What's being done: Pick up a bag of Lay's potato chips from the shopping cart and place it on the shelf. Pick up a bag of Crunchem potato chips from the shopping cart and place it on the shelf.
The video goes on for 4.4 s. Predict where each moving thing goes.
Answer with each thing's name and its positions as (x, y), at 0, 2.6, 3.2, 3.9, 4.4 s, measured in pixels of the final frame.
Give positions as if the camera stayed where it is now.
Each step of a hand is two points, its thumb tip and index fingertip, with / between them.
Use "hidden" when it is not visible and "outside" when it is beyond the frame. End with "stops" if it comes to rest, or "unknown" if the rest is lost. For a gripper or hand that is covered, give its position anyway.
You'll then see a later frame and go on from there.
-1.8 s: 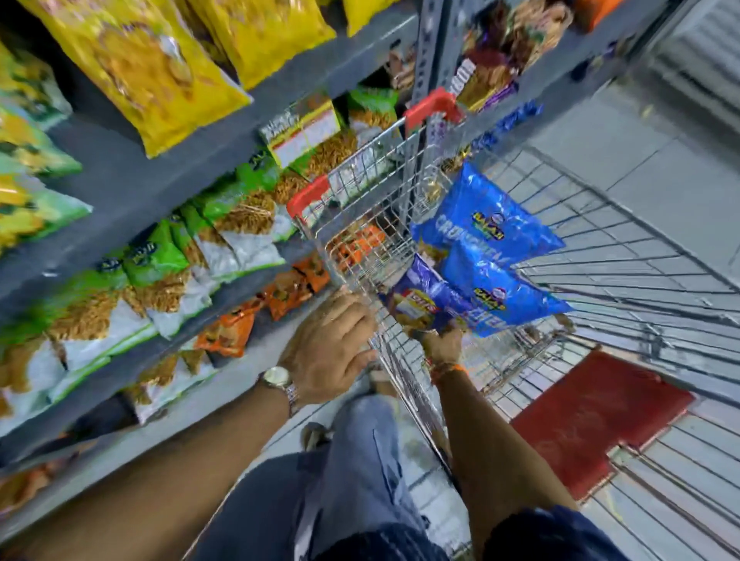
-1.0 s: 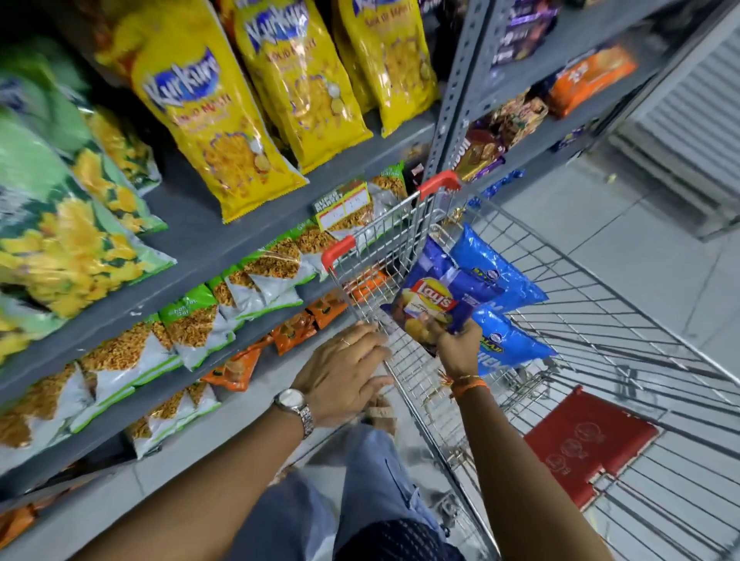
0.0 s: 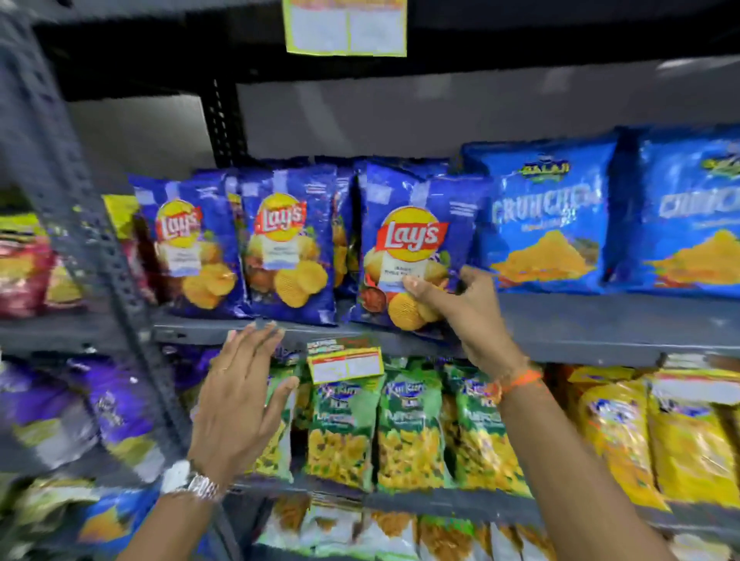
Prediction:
dark blue Lay's chips bag: (410, 249) hidden hidden hidden (349, 258)
blue Balaji Crunchem chips bag: hidden outside outside outside (544, 249)
left hand: (294, 371)/(280, 337) outside outside (605, 407)/(597, 376) (505, 361)/(487, 330)
right hand: (407, 284)/(410, 275) outside outside outside (617, 250)/(617, 240)

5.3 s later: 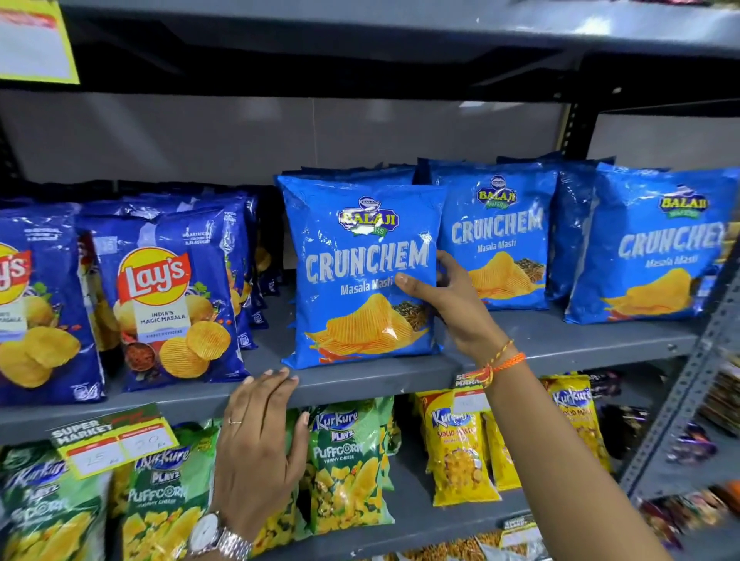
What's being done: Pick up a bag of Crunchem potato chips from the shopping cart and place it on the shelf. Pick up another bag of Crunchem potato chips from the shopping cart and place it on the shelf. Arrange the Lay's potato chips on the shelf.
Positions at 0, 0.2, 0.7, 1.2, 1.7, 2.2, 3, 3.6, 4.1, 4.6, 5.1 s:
blue Balaji Crunchem chips bag: (362, 270) (352, 283) stops
blue Balaji Crunchem chips bag: outside outside outside outside outside outside (559, 251) (500, 263) (506, 266) (516, 264) (521, 264)
left hand: (300, 411)/(291, 378) (309, 411)/(306, 383) outside outside outside outside (384, 406)/(380, 371) (379, 401)/(381, 365) (379, 402)/(378, 369) (371, 405)/(372, 369) (312, 410)/(310, 368)
right hand: (398, 283)/(411, 258) (470, 281)/(488, 257) outside outside outside outside (585, 286)/(600, 267) (516, 296)/(553, 237) (534, 289)/(552, 230) (544, 296)/(587, 235) (377, 309)/(424, 254)

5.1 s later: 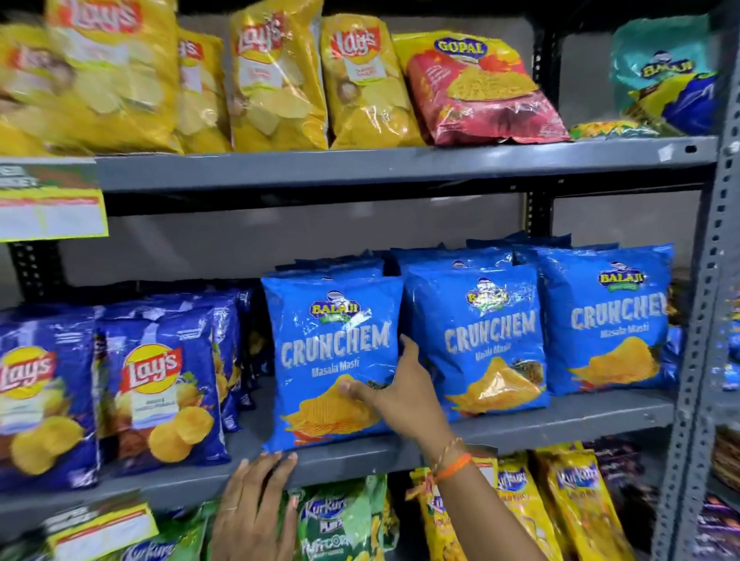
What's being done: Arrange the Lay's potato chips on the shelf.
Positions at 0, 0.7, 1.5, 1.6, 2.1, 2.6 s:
dark blue Lay's chips bag: (161, 390) (161, 390) (176, 385) stops
left hand: (287, 494)/(286, 449) (286, 496)/(288, 459) (16, 550)/(38, 521) (15, 558)/(35, 528) (11, 548)/(28, 502) (3, 552)/(25, 502)
right hand: (342, 389)/(389, 335) (353, 394)/(404, 328) (161, 447)/(211, 392) (167, 445)/(214, 394) (164, 438)/(217, 393) (157, 447)/(217, 393)

